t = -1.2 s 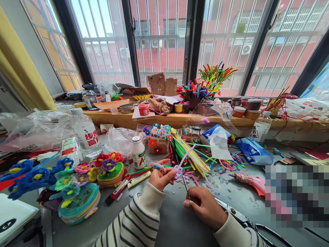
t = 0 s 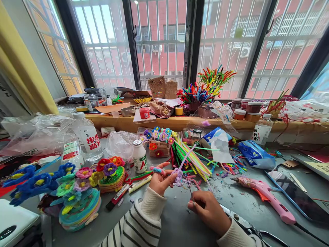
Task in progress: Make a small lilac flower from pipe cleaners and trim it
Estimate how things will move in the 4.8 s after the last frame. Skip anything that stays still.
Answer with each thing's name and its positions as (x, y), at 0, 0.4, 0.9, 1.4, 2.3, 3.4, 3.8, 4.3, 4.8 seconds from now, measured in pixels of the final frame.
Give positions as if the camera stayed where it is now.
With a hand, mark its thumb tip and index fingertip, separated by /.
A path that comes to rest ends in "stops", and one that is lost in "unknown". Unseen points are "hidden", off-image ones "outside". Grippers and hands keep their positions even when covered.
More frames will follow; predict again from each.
lilac pipe cleaner flower: (178, 174) (182, 177) (178, 175) (181, 177) (179, 177) (169, 172) (175, 177) (183, 183) (186, 184)
small silver scissors: (191, 193) (191, 194) (191, 193) (189, 194) (188, 194) (213, 176) (191, 190) (199, 182) (202, 185)
left hand: (178, 174)/(168, 159) (181, 177)/(172, 161) (178, 175)/(168, 161) (181, 176)/(172, 161) (180, 175)/(170, 161) (173, 169)/(161, 165) (178, 173)/(165, 163) (186, 182)/(177, 177) (190, 188)/(183, 182)
right hand: (185, 201)/(199, 212) (184, 203)/(197, 213) (184, 202)/(200, 212) (184, 206)/(195, 214) (183, 208)/(197, 213) (210, 177)/(207, 193) (186, 197)/(193, 211) (191, 189)/(192, 196) (189, 191)/(190, 195)

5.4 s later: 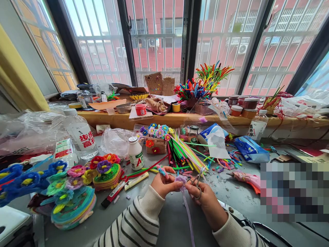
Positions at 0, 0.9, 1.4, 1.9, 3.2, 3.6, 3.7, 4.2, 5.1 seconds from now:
lilac pipe cleaner flower: (181, 180) (175, 175) (174, 175) (174, 175) (173, 174) (174, 173) (174, 173) (174, 173) (170, 171)
small silver scissors: (198, 180) (182, 192) (181, 192) (181, 192) (183, 192) (184, 193) (183, 193) (183, 191) (189, 186)
left hand: (183, 182)/(173, 173) (177, 174)/(165, 170) (176, 174)/(165, 171) (176, 174)/(165, 172) (176, 173)/(164, 167) (177, 173)/(165, 166) (177, 173)/(165, 166) (176, 173)/(165, 165) (174, 170)/(163, 164)
right hand: (188, 183)/(188, 190) (175, 206)/(188, 212) (177, 204)/(185, 213) (179, 203)/(182, 214) (178, 205)/(189, 212) (177, 207)/(188, 213) (176, 207)/(190, 213) (178, 205)/(190, 213) (182, 191)/(192, 207)

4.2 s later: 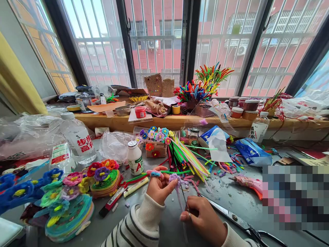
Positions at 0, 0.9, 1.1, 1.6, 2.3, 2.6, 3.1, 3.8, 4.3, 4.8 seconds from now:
lilac pipe cleaner flower: (175, 180) (171, 177) (170, 174) (177, 183) (176, 185) (176, 186) (178, 183) (176, 183) (168, 178) (168, 179)
small silver scissors: (185, 199) (191, 193) (196, 186) (186, 199) (186, 203) (187, 204) (186, 200) (187, 194) (187, 198) (190, 191)
left hand: (178, 180)/(166, 171) (175, 176)/(163, 170) (171, 175)/(161, 170) (180, 183)/(168, 175) (180, 185)/(166, 180) (179, 185)/(166, 180) (179, 183)/(166, 181) (177, 179)/(167, 175) (167, 171)/(159, 170) (169, 170)/(161, 169)
right hand: (180, 215)/(193, 222) (183, 199)/(194, 215) (191, 192)/(191, 210) (177, 210)/(185, 214) (176, 219)/(189, 219) (176, 216)/(190, 222) (178, 208)/(193, 221) (178, 205)/(192, 220) (178, 209)/(185, 215) (181, 199)/(184, 206)

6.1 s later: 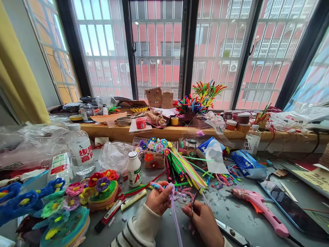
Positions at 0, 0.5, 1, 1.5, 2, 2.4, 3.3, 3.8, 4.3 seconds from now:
lilac pipe cleaner flower: (171, 190) (173, 189) (177, 192) (180, 196) (183, 197) (183, 197) (185, 198) (182, 202) (183, 201)
small silver scissors: (193, 202) (192, 203) (185, 211) (184, 214) (183, 219) stops
left hand: (174, 187)/(166, 185) (175, 192)/(167, 185) (178, 196)/(174, 185) (179, 195)/(171, 188) (182, 198)/(173, 191) (183, 198)/(174, 191) (183, 200)/(176, 193) (180, 195)/(171, 188) (176, 189)/(174, 185)
right hand: (181, 206)/(186, 214) (183, 208)/(185, 214) (185, 213)/(184, 213) (183, 216)/(182, 215) (188, 201)/(184, 215) (191, 198)/(187, 212) (186, 203)/(185, 209) (183, 207)/(186, 216) (185, 206)/(186, 214)

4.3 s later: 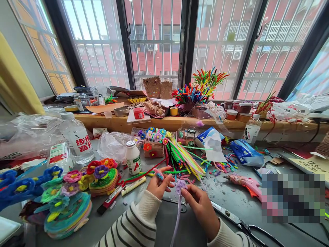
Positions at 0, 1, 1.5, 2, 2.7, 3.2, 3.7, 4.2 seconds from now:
left hand: (174, 175)/(172, 172) (181, 185)/(178, 188) (178, 181)/(176, 183) (178, 181)/(177, 180) (183, 184)/(180, 184) (184, 187)/(181, 187) (185, 194)/(183, 193) (185, 189)/(181, 191)
right hand: (182, 191)/(184, 198) (182, 185)/(181, 190) (180, 183)/(179, 188) (182, 182)/(181, 179) (184, 179)/(180, 181) (185, 184)/(181, 184) (185, 189)/(184, 192) (186, 186)/(183, 188)

